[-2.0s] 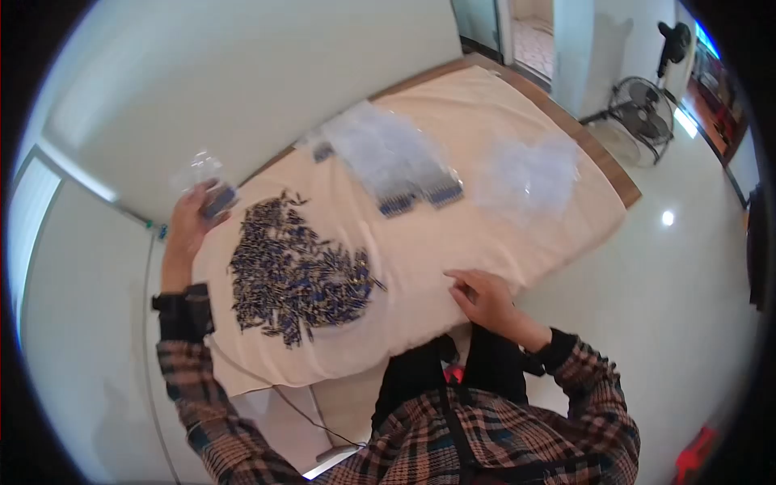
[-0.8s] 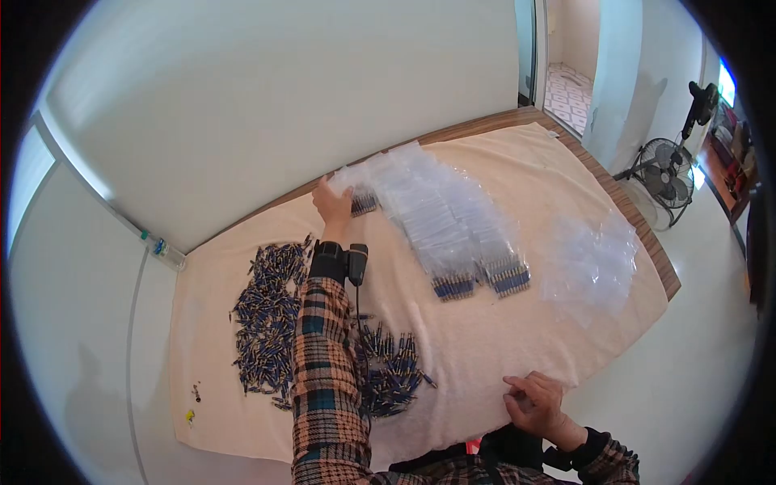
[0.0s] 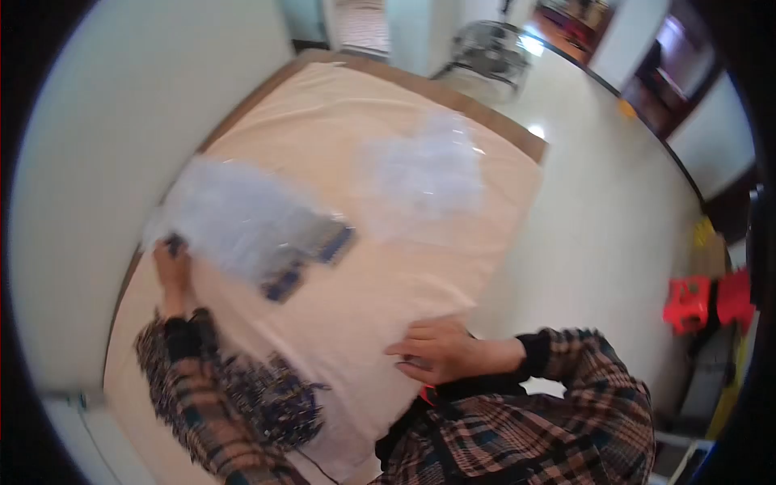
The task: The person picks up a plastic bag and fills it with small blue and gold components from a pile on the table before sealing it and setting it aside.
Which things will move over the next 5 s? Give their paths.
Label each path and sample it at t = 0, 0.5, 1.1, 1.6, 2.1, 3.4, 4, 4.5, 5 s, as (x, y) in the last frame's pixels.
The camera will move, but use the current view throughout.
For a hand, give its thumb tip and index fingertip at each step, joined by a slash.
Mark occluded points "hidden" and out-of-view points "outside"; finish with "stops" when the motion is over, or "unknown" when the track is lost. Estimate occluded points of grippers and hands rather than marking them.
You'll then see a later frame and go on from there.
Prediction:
clear plastic bag: hidden hidden (428, 226) (365, 484) outside (334, 475) (345, 468) (334, 455) (363, 386)
left hand: (181, 245)/(171, 239) (201, 310)/(198, 302) (354, 459)/(352, 449) outside outside (371, 481)/outside (352, 474)/(350, 483) (384, 466)/(381, 475) (362, 453)/(357, 455)
right hand: (402, 365)/(393, 353) (430, 281)/(425, 262) (435, 246)/(437, 238) (396, 477)/(385, 476) outside/(345, 483) (376, 474)/(350, 462) (375, 475)/(368, 478) (404, 454)/(400, 450) (384, 366)/(378, 356)

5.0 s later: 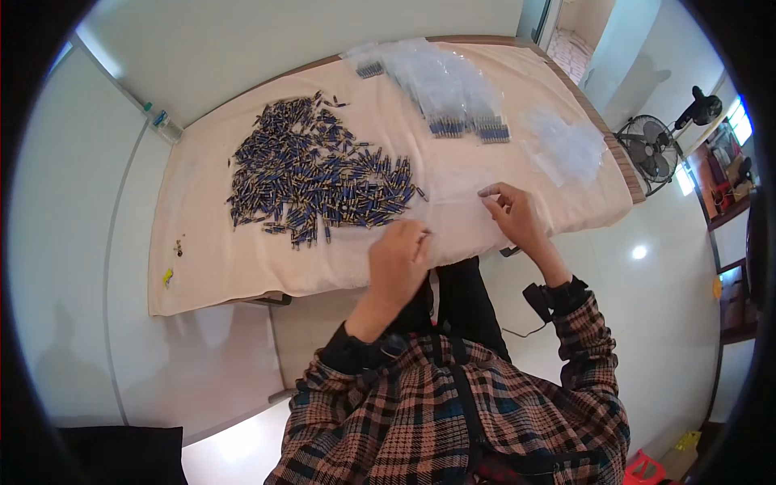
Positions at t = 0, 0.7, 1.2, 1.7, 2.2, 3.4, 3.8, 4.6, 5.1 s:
clear plastic bag: (458, 209) (468, 187) stops
left hand: (427, 239)/(426, 235) (360, 197)/(364, 180) (311, 198)/(300, 176) (354, 219)/(345, 187) (339, 205)/(347, 192) (362, 196)/(366, 182) (359, 194)/(362, 180) (355, 206)/(354, 201) (354, 197)/(353, 196)
right hand: (486, 202)/(485, 196) (491, 195)/(501, 171) (387, 200)/(381, 169) (351, 196)/(333, 180) (377, 217)/(361, 198) (381, 194)/(377, 186) (387, 182)/(380, 175) (390, 198)/(390, 192) (398, 207)/(400, 203)

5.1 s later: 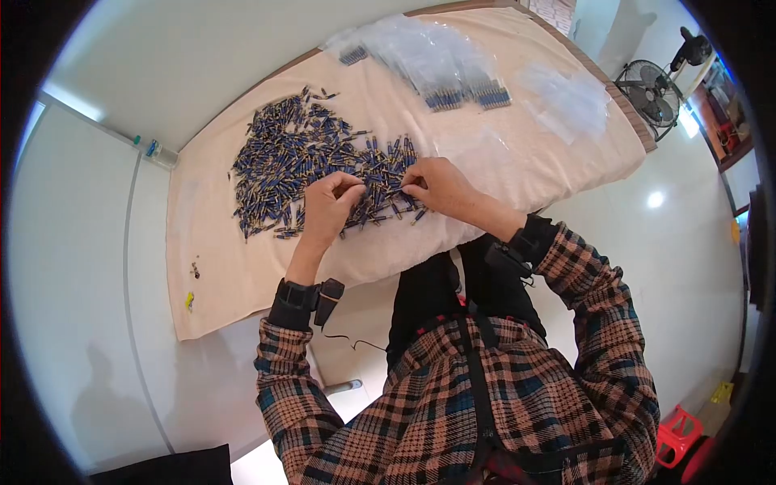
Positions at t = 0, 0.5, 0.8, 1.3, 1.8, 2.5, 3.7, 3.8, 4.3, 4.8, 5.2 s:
small bunch of blue and gold components: hidden hidden hidden (416, 202) (397, 204) (437, 205) (526, 141) (525, 140) (503, 145) (494, 158) (495, 156)
left hand: (360, 187)/(359, 187) (344, 202)/(344, 199) (348, 225)/(347, 222) (363, 229)/(358, 227) (386, 210)/(387, 212) (434, 209)/(434, 212) (464, 166)/(462, 160) stops
right hand: (407, 190)/(409, 185) (419, 189)/(420, 183) (416, 190)/(418, 183) (415, 205)/(418, 198) (413, 210)/(410, 201) (446, 214)/(444, 213) (540, 139)/(536, 138) (538, 139)/(533, 136) (515, 141)/(512, 141) (508, 157)/(504, 149) (512, 159)/(505, 149)

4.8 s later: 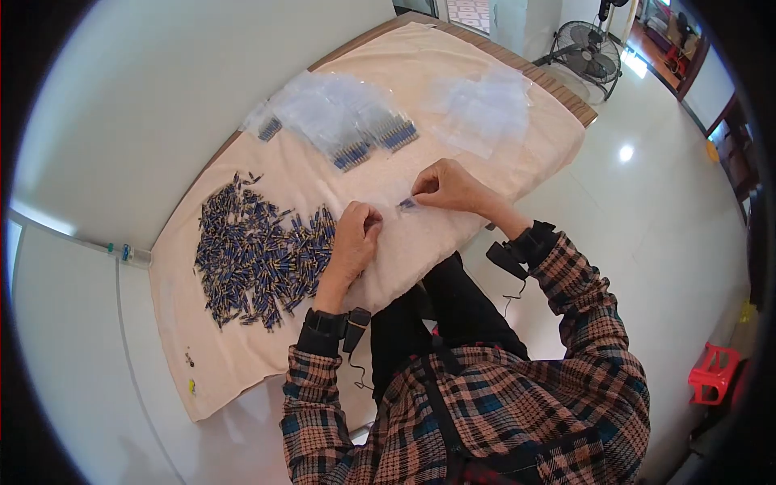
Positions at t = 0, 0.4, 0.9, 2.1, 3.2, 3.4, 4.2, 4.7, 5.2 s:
left hand: (377, 225)/(376, 218) (377, 223)/(375, 217) (385, 188)/(381, 174) (390, 190)/(390, 189) (331, 279)/(323, 257) (335, 367)/(336, 354) (395, 446)/(393, 431) (354, 407)/(354, 395) (286, 311)/(275, 297)
right hand: (418, 200)/(414, 191) (423, 200)/(415, 191) (420, 203)/(414, 192) (411, 201)/(415, 195) (418, 180)/(430, 183) (425, 172)/(441, 181) (422, 173)/(425, 175) (426, 171)/(428, 173) (317, 287)/(290, 276)

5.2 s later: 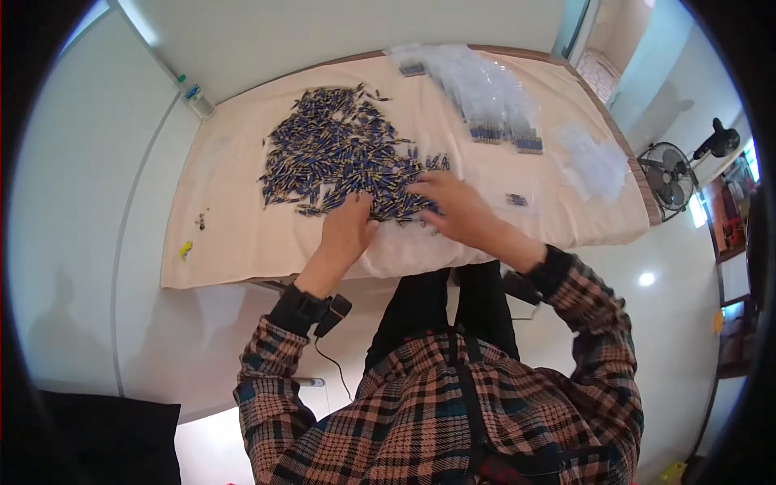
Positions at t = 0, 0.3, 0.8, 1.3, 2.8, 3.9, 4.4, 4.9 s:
left hand: (371, 221)/(370, 202) (383, 199)/(383, 185) (419, 175)/(420, 156) (417, 216)/(419, 188) (426, 206)/(432, 187) (438, 192)/(446, 170) (426, 198)/(430, 186) (438, 185)/(443, 175)
right hand: (426, 213)/(413, 189) (401, 201)/(391, 181) (433, 166)/(431, 155) (448, 214)/(441, 190) (442, 206)/(434, 188) (450, 183)/(451, 173) (451, 197)/(450, 189) (451, 188)/(445, 184)

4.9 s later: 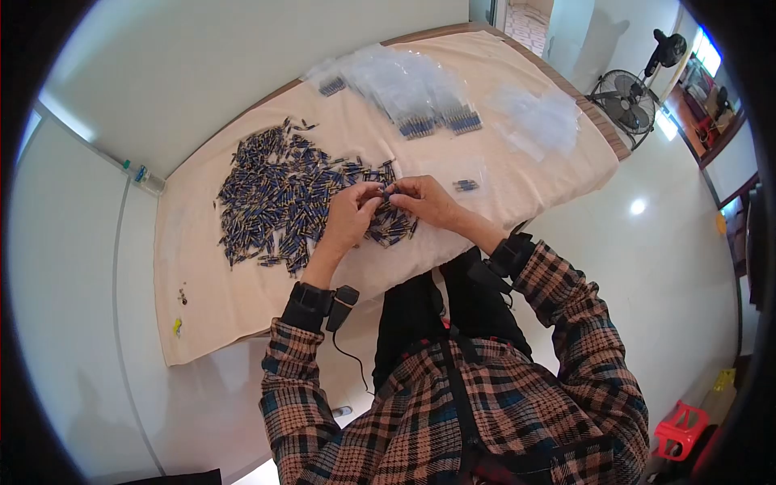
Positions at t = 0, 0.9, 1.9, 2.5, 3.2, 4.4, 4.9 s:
small bunch of blue and gold components: (387, 192) (390, 192) (386, 192) (379, 199) (458, 181) (475, 172) (470, 182)
left hand: (377, 200)/(380, 187) (387, 201)/(388, 199) (382, 192)/(386, 195) (375, 195)/(376, 200) (449, 177)/(449, 184) (460, 181)/(457, 179) (460, 187)/(460, 174)
right hand: (391, 197)/(385, 195) (395, 190)/(390, 195) (389, 198)/(394, 212) (384, 206)/(391, 221) (470, 175)/(464, 173) (482, 167)/(483, 167) (480, 178)/(480, 177)

